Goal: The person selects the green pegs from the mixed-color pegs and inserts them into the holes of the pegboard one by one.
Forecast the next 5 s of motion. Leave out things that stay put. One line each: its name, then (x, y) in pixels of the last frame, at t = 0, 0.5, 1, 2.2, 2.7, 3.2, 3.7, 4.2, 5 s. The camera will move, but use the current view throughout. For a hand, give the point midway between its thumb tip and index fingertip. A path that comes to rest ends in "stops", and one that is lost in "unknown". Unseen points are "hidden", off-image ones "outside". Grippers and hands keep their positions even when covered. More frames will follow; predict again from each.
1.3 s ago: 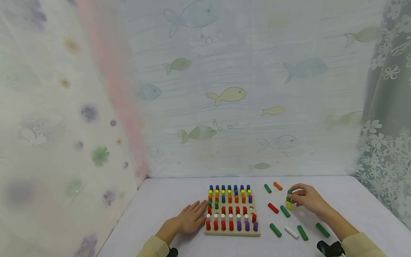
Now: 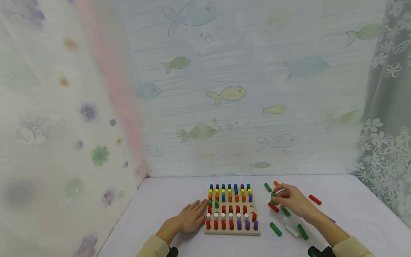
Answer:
green peg: (273, 198) (266, 200) (260, 200) (243, 200) (237, 199) (231, 199) (226, 200) (224, 201) (224, 204)
right hand: (270, 196) (263, 197) (256, 197) (240, 197) (234, 196) (228, 197) (223, 198) (221, 199) (220, 202)

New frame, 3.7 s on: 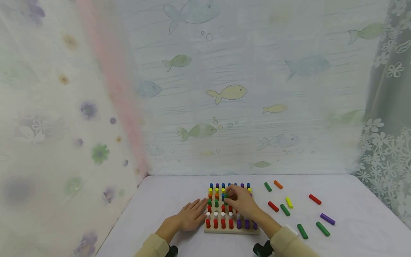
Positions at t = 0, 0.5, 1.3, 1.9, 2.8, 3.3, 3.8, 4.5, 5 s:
right hand: (223, 197) (221, 198) (220, 201) (220, 202) (229, 201) (245, 196) (267, 195) (305, 211) (312, 221)

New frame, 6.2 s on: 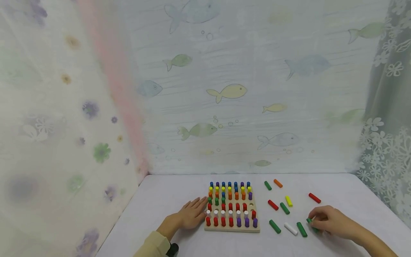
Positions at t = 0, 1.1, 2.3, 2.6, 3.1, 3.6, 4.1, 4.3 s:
green peg: (313, 225) (291, 214) (264, 207) (256, 204) (250, 201) (243, 199) (239, 197) (236, 196)
right hand: (308, 222) (287, 210) (261, 203) (253, 200) (246, 198) (241, 196) (236, 194) (234, 195)

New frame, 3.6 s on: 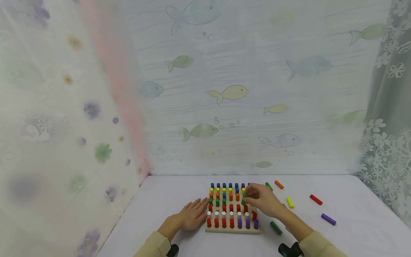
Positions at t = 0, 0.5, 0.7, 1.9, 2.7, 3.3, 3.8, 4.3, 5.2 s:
green peg: (244, 200) (240, 198) (237, 198) (233, 201) stops
right hand: (241, 197) (237, 195) (234, 196) (229, 199) (227, 201) (228, 202) (235, 201) (248, 201) (268, 189)

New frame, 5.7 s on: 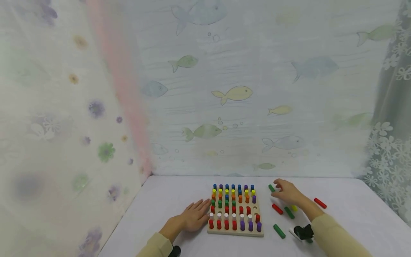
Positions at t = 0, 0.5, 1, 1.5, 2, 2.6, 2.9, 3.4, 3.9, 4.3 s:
green peg: (272, 188) (271, 187) (271, 187) (269, 189) (268, 191) (268, 194) (268, 194) (266, 193) (264, 196) (261, 197)
right hand: (270, 188) (268, 186) (268, 188) (266, 190) (266, 190) (266, 190) (266, 190) (264, 189) (262, 192) (258, 194)

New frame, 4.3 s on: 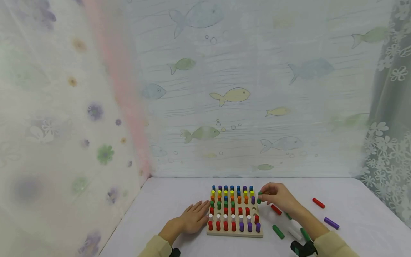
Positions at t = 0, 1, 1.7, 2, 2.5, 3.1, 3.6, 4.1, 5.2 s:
green peg: (259, 198) (248, 202) (244, 203) (242, 203) stops
right hand: (257, 195) (246, 199) (241, 200) (240, 201) (238, 202) (237, 204) (238, 204) (246, 206) (278, 206)

